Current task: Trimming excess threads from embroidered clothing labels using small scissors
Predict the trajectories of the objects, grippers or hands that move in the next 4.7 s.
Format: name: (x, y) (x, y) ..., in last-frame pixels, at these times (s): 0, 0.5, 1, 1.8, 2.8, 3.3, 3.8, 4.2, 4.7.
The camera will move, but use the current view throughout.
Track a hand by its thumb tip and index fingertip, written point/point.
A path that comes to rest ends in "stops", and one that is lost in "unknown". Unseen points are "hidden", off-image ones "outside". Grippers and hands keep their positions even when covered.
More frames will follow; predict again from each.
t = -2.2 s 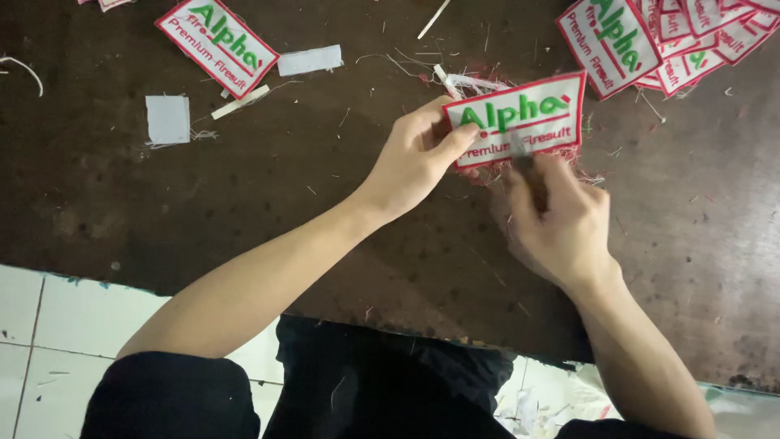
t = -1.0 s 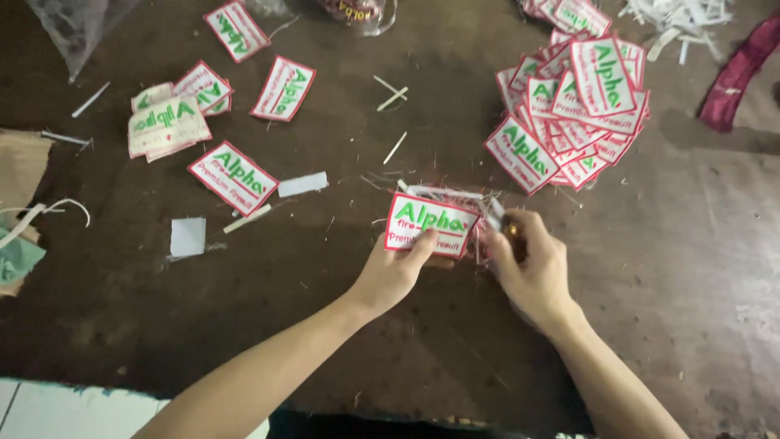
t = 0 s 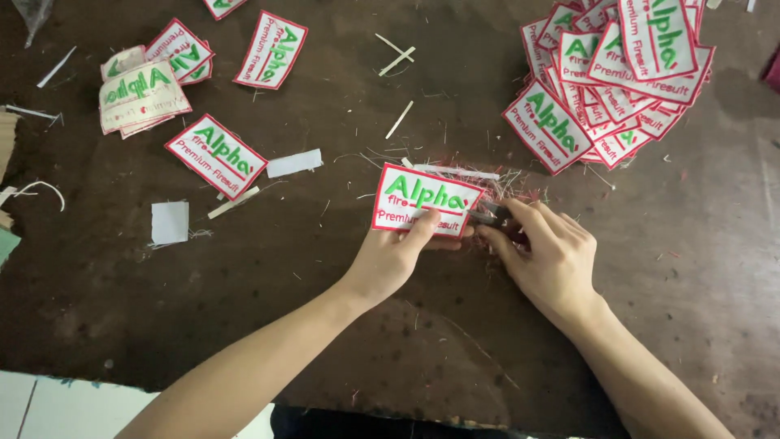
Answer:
white red-edged Alpha embroidered label: (425, 201) (435, 208) (434, 215) (429, 206) (445, 212) (423, 200) (430, 205) stops
small metal thread snips: (501, 222) (500, 227) (498, 227) (492, 233) (530, 228) (520, 217) (505, 230) (506, 235) (510, 234)
left hand: (453, 221)/(455, 206) (450, 233)/(447, 209) (457, 245)/(459, 226) (454, 237)/(452, 210) (464, 246)/(474, 227) (459, 231)/(466, 224) (453, 232)/(460, 219) stops
right hand: (484, 228)/(504, 202) (480, 237)/(499, 208) (480, 237)/(496, 213) (476, 244)/(490, 222) (499, 227)/(496, 218) (500, 226)/(520, 201) (487, 236)/(508, 212) (487, 238)/(509, 216) (497, 241)/(504, 226)

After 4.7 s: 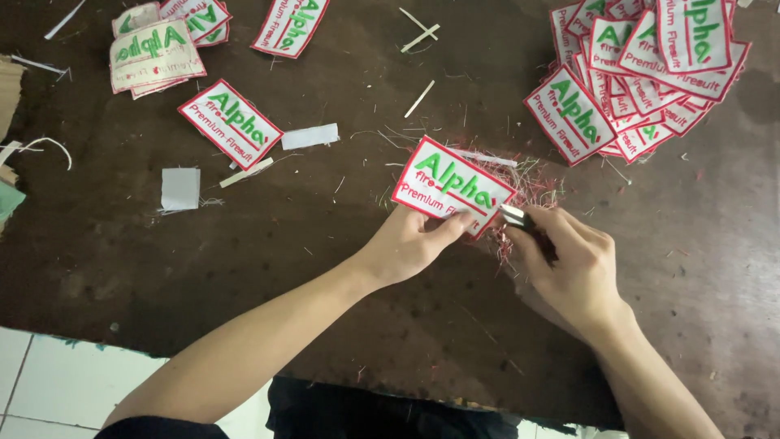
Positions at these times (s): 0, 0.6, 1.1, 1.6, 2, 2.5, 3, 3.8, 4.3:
white red-edged Alpha embroidered label: (451, 187) (453, 189) (454, 190) (467, 208) (521, 188) (510, 204) (491, 197) (501, 215) (510, 213)
small metal thread snips: (526, 224) (519, 225) (521, 223) (552, 226) (601, 214) (590, 211) (565, 237) (505, 244) (522, 238)
left hand: (475, 219)/(483, 204) (476, 222)/(482, 204) (477, 220)/(483, 202) (487, 234)/(488, 232) (412, 153)/(442, 136) (458, 190)/(457, 203) (445, 179)/(450, 182) (481, 230)/(485, 222) (482, 219)/(480, 211)
right hand: (512, 231)/(522, 216) (508, 232)/(523, 217) (505, 230)/(524, 215) (516, 224)/(524, 217) (569, 212)/(568, 217) (559, 203)/(566, 212) (533, 227)/(539, 214) (491, 253)/(496, 248) (506, 243)/(512, 238)

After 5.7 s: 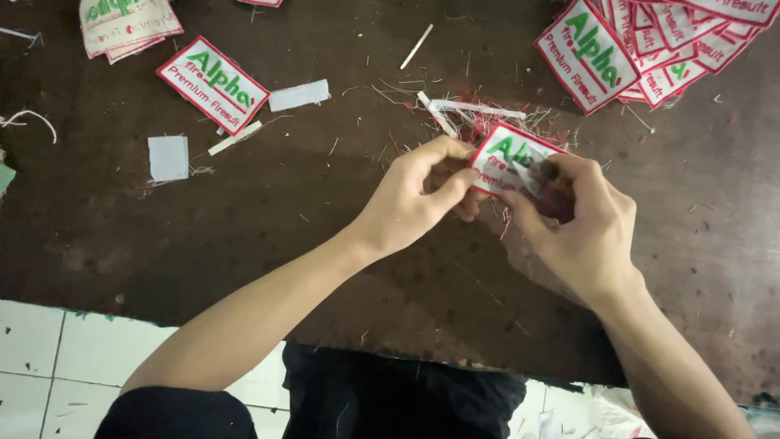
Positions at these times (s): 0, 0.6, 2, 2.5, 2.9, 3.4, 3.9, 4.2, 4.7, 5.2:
white red-edged Alpha embroidered label: (517, 165) (528, 157) (508, 139) (510, 141) (507, 140) (502, 137) (501, 145) (496, 144) (503, 159) (502, 144)
small metal thread snips: (545, 188) (573, 185) (521, 184) (518, 182) (513, 186) (505, 190) (496, 199) (578, 163) (584, 165) (519, 184)
left hand: (474, 176)/(482, 170) (471, 179)/(478, 168) (469, 169)/(471, 151) (465, 174)/(474, 153) (470, 171)/(477, 143) (473, 172)/(469, 155) (468, 177)/(466, 161) (468, 168)/(462, 163) (450, 143)/(429, 185) (454, 148)/(462, 174)
right hand: (506, 195)/(552, 164) (543, 179)/(575, 158) (498, 197)/(524, 183) (494, 199)/(521, 181) (495, 202)/(521, 186) (486, 203)/(515, 188) (485, 201)/(499, 195) (552, 171)/(580, 164) (543, 167)/(559, 198) (503, 195)/(531, 175)

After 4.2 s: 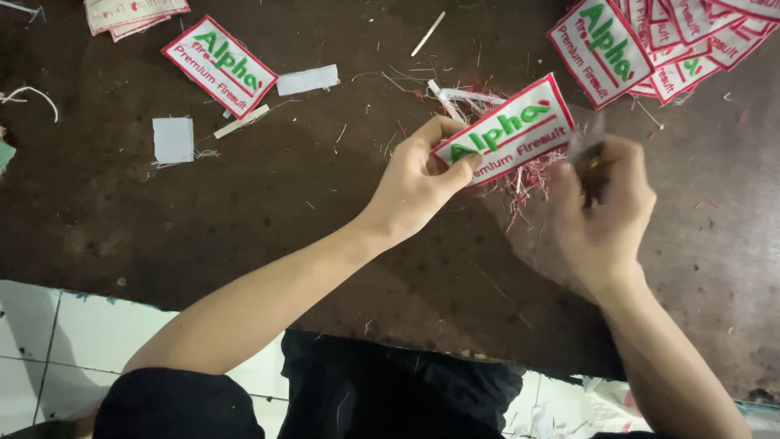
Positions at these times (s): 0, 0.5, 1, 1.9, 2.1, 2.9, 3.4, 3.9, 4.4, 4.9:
white red-edged Alpha embroidered label: (508, 134) (515, 149) (515, 133) (515, 142) (517, 137) (520, 143) (520, 143) (516, 138) stops
small metal thread snips: (589, 156) (595, 158) (528, 176) (522, 178) (527, 177) (520, 186) (519, 184) (530, 178) (524, 183) (523, 180)
left hand: (478, 158)/(472, 152) (464, 131)/(440, 173) (467, 136)/(473, 163) (482, 154)/(492, 141) (474, 155)/(482, 144) (481, 155)/(488, 150) (478, 158)/(481, 156) (479, 159)/(492, 149) (476, 160)/(487, 150) (476, 154)/(485, 153)
right hand: (562, 164)/(591, 157) (554, 159)/(568, 191) (512, 186)/(541, 167) (500, 194)/(528, 176) (508, 194)/(536, 177) (506, 196)/(524, 185) (508, 197)/(524, 188) (510, 188)/(531, 181) (502, 192)/(525, 183) (506, 194)/(531, 186)

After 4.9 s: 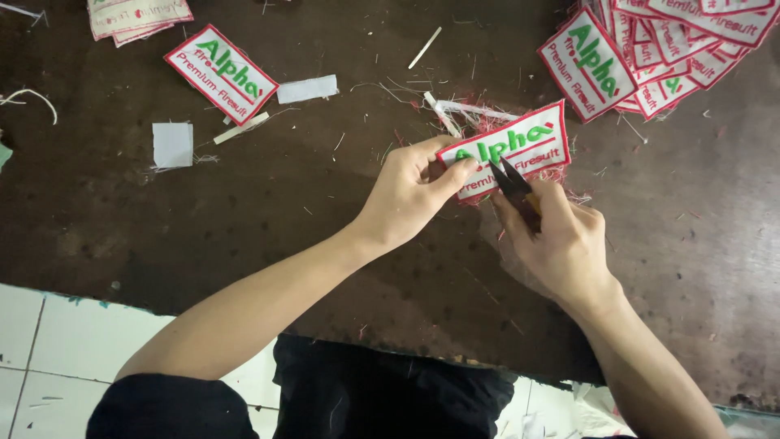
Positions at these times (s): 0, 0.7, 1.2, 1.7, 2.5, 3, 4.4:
white red-edged Alpha embroidered label: (507, 151) (508, 152) (508, 153) (510, 155) (505, 150) (472, 153) (469, 150)
small metal thread snips: (517, 190) (521, 192) (516, 195) (513, 194) (604, 170) (557, 177) (541, 182)
left hand: (472, 164)/(480, 164) (480, 164)/(488, 165) (488, 163)/(497, 164) (488, 166)/(493, 166) (474, 156)/(488, 152) (492, 170)/(511, 153) (474, 168)/(503, 162)
right hand: (500, 203)/(524, 195) (503, 203)/(529, 195) (500, 204)/(519, 198) (501, 208)/(521, 198) (570, 164)/(558, 175) (538, 179)/(559, 164) (520, 184)/(552, 175)

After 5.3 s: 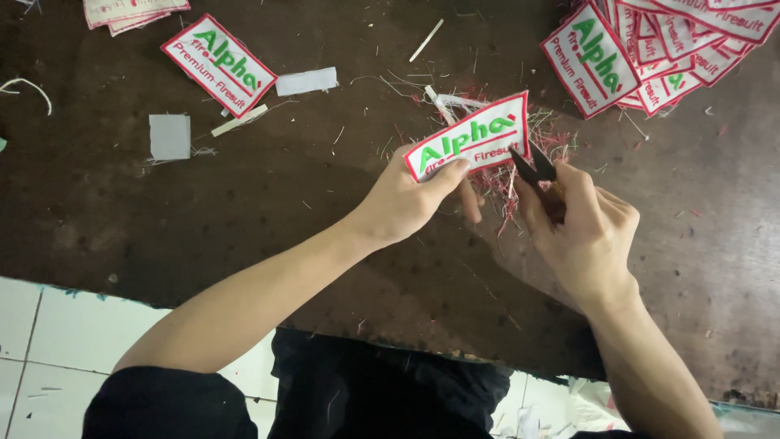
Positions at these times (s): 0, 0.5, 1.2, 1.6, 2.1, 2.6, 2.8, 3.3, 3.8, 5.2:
white red-edged Alpha embroidered label: (472, 140) (474, 142) (466, 143) (469, 144) (506, 170) outside outside outside outside hidden
white red-edged Alpha embroidered label: (218, 65) (218, 65) (218, 65) (218, 65) (218, 65) (218, 65) (218, 65) (218, 21) (481, 152) (497, 156)
small metal thread snips: (541, 178) (541, 178) (533, 179) (541, 185) (574, 178) (634, 120) (584, 145) (564, 145) (567, 164) (484, 181)
left hand: (470, 159)/(496, 153) (471, 160)/(500, 158) (469, 161)/(495, 157) (468, 169)/(495, 162) (494, 177)/(503, 201) (403, 94)/(400, 85) (221, 41)/(158, 20) (159, 17)/(155, 23) (454, 146)/(460, 140) (437, 184)/(457, 189)
right hand: (523, 183)/(555, 176) (523, 185)/(555, 175) (522, 189)/(542, 175) (527, 192)/(542, 179) (548, 172)/(548, 171) (609, 119)/(628, 94) (560, 149)/(585, 117) (543, 158)/(530, 163) (528, 166)/(525, 187) (468, 193)/(496, 171)

